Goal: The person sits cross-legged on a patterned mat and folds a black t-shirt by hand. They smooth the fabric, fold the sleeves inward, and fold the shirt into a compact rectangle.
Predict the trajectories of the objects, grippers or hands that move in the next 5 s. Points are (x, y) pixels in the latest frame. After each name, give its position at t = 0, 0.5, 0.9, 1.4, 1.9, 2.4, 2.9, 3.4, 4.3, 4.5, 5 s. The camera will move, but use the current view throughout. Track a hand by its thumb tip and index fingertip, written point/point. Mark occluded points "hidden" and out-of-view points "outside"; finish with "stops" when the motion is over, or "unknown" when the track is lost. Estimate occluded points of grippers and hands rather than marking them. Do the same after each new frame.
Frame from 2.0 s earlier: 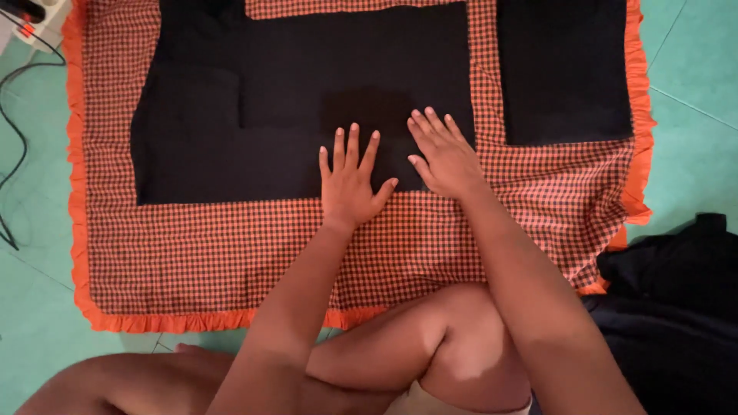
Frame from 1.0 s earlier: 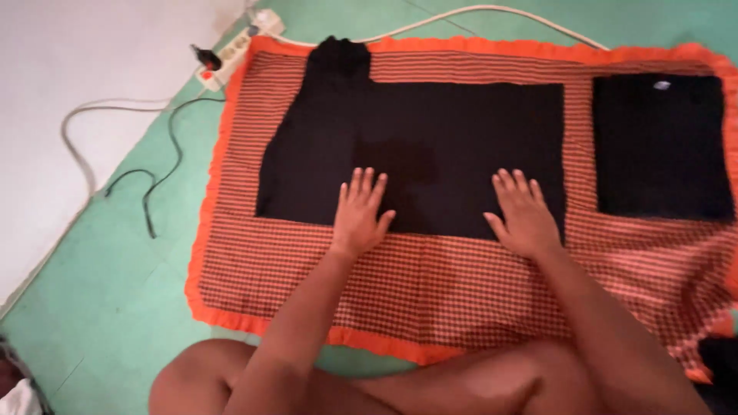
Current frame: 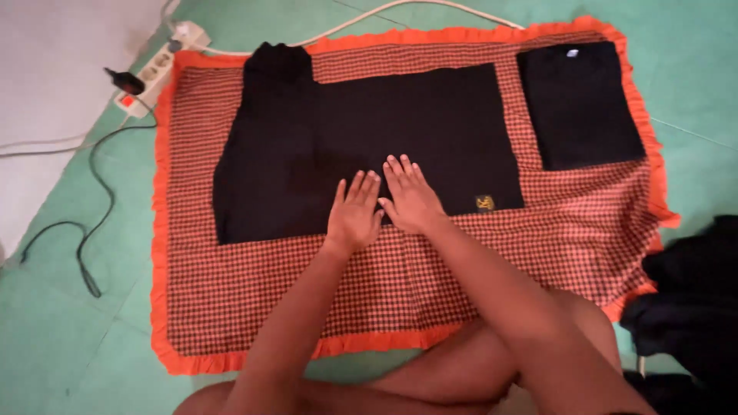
left hand: (382, 214)/(378, 179) (388, 212)/(370, 171) (388, 213)/(369, 171) (389, 213)/(371, 172) (362, 222)/(347, 185) (273, 200)/(256, 170) (259, 165)/(252, 157) (233, 162)/(206, 158) (262, 165)/(255, 149) stops
right hand: (380, 203)/(387, 165) (463, 190)/(489, 154) (443, 196)/(456, 159) (445, 188)/(460, 151) (435, 196)/(450, 155) (437, 197)/(450, 156) (409, 174)/(404, 151) (270, 143)/(265, 112) (270, 142)/(261, 119) (273, 139)/(259, 138) (292, 140)/(248, 136)

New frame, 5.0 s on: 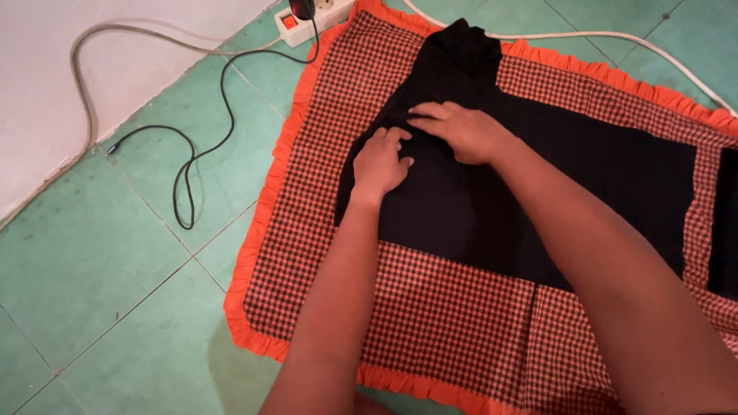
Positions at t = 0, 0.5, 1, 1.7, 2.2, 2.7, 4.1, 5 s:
left hand: (410, 160)/(407, 139) (373, 141)/(376, 143) (382, 181)/(362, 171) (376, 196)/(371, 184) (379, 199)/(379, 181) (389, 190)/(391, 161) (375, 172)/(384, 158) (380, 164)/(381, 151)
right hand: (459, 150)/(415, 126) (439, 182)/(417, 172) (447, 201)/(444, 177) (459, 205)/(458, 198) (456, 219)/(458, 203) (459, 196)/(453, 182) (442, 206)/(443, 193) (460, 189)/(457, 177)

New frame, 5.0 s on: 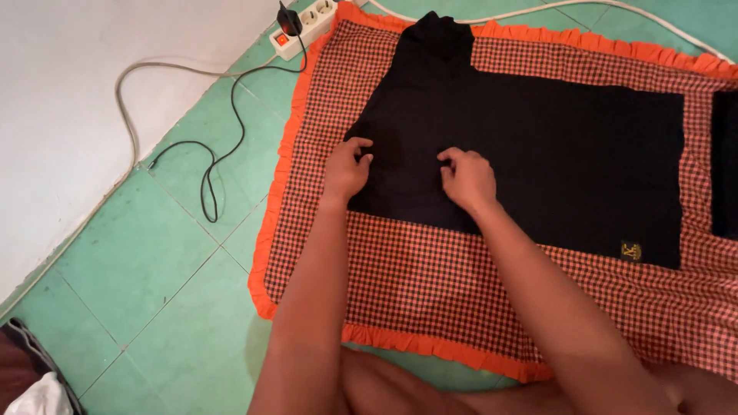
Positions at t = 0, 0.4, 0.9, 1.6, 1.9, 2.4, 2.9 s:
left hand: (369, 153)/(369, 142) (366, 161)/(368, 143) (377, 194)/(374, 158) (400, 188)/(387, 150) (402, 191)/(366, 153) (410, 195)/(391, 156) (410, 200)/(379, 158)
right hand: (445, 168)/(441, 158) (444, 172)/(441, 155) (442, 184)/(440, 158) (405, 196)/(420, 153) (425, 204)/(454, 153) (436, 211)/(464, 163) (444, 215)/(468, 166)

